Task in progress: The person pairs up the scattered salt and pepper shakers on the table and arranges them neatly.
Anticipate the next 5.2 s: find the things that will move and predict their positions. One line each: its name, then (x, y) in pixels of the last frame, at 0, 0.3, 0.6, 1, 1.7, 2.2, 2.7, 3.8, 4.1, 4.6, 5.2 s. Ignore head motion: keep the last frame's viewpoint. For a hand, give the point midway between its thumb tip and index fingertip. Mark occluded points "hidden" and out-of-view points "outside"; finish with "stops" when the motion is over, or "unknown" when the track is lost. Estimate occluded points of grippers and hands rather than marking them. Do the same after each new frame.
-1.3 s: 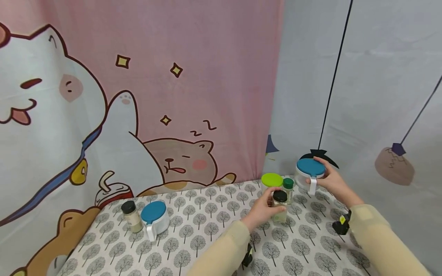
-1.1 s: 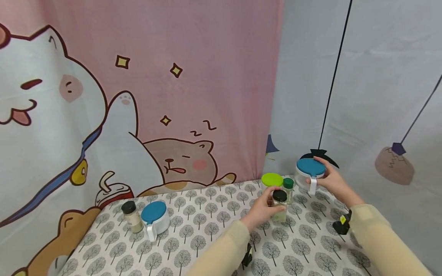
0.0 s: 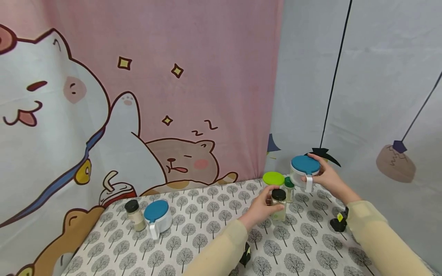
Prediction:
black-capped glass spice shaker: (278, 205) (277, 204) (276, 205) (276, 205) (275, 204) (274, 203) (272, 203) (261, 201) (259, 201) (256, 201) (254, 200)
blue-lidded seasoning jar with white handle: (305, 172) (304, 171) (303, 172) (301, 172) (300, 172) (299, 172) (297, 173) (286, 174) (284, 175) (281, 175) (278, 177)
left hand: (287, 197) (286, 196) (285, 197) (285, 196) (284, 196) (283, 196) (281, 195) (270, 193) (268, 193) (265, 192) (262, 191)
right hand: (313, 165) (312, 165) (310, 165) (309, 166) (308, 166) (307, 166) (304, 166) (294, 168) (291, 168) (288, 168) (285, 170)

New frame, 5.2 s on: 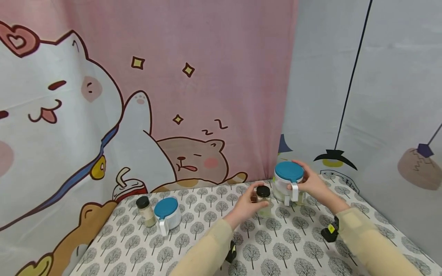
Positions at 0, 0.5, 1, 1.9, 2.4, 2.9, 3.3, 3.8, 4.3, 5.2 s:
black-capped glass spice shaker: (263, 201) (259, 200) (255, 198) (249, 197) (244, 198) (239, 198) (234, 200) (229, 201) (223, 202) (208, 205)
blue-lidded seasoning jar with white handle: (289, 179) (284, 181) (280, 183) (275, 185) (271, 187) (268, 189) (262, 190) (256, 192) (249, 194) (235, 197)
left hand: (272, 193) (267, 191) (263, 189) (257, 188) (251, 189) (246, 189) (241, 191) (236, 191) (230, 193) (214, 195)
right hand: (296, 172) (291, 174) (287, 176) (282, 179) (278, 181) (274, 183) (269, 184) (263, 186) (254, 188) (241, 191)

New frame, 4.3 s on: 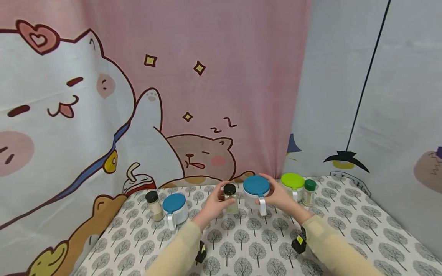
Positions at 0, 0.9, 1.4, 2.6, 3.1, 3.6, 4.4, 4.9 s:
black-capped glass spice shaker: (231, 199) (215, 202) (207, 203) (203, 205) stops
blue-lidded seasoning jar with white handle: (256, 192) (243, 195) (236, 198) (226, 203) (224, 205) stops
left hand: (237, 191) (222, 193) (213, 195) (210, 198) (208, 197) (211, 192) (288, 186) (309, 197)
right hand: (262, 187) (249, 189) (241, 192) (232, 197) (230, 200) (238, 202) (306, 170) (320, 183)

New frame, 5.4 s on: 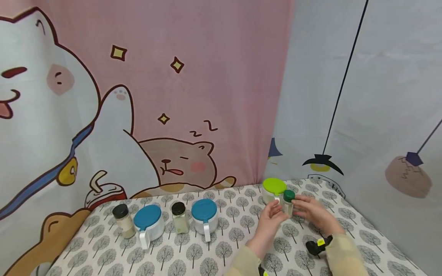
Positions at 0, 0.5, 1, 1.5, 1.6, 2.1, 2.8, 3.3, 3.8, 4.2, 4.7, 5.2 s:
green-capped spice shaker: (288, 202) (284, 207) (282, 214) (282, 216) (281, 215) (281, 216) (280, 215) (279, 214) (285, 212) (286, 212) (285, 210) (283, 207)
lime-lidded seasoning jar with white handle: (274, 192) (274, 192) (274, 192) (274, 192) (274, 192) (274, 192) (273, 192) (273, 191) (277, 188) (279, 186) (282, 186) (283, 185)
right hand: (298, 200) (296, 205) (293, 208) (299, 191) (297, 191) (286, 189) (280, 188) (281, 188) (284, 185) (285, 182) (290, 181) (292, 181)

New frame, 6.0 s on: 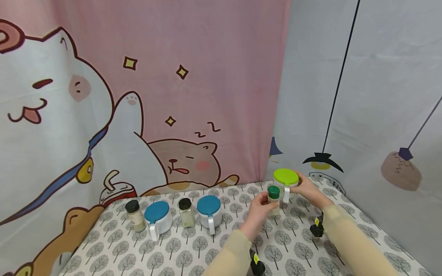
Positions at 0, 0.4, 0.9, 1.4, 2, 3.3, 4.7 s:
green-capped spice shaker: (274, 199) (270, 199) (263, 200) (258, 200) (253, 203) (243, 205) (239, 206)
lime-lidded seasoning jar with white handle: (285, 183) (285, 185) (282, 187) (278, 188) (273, 191) (263, 197) (259, 202)
left hand: (282, 200) (279, 199) (271, 198) (265, 198) (261, 201) (251, 203) (246, 204)
right hand: (292, 179) (292, 181) (289, 183) (286, 184) (280, 186) (269, 192) (265, 198)

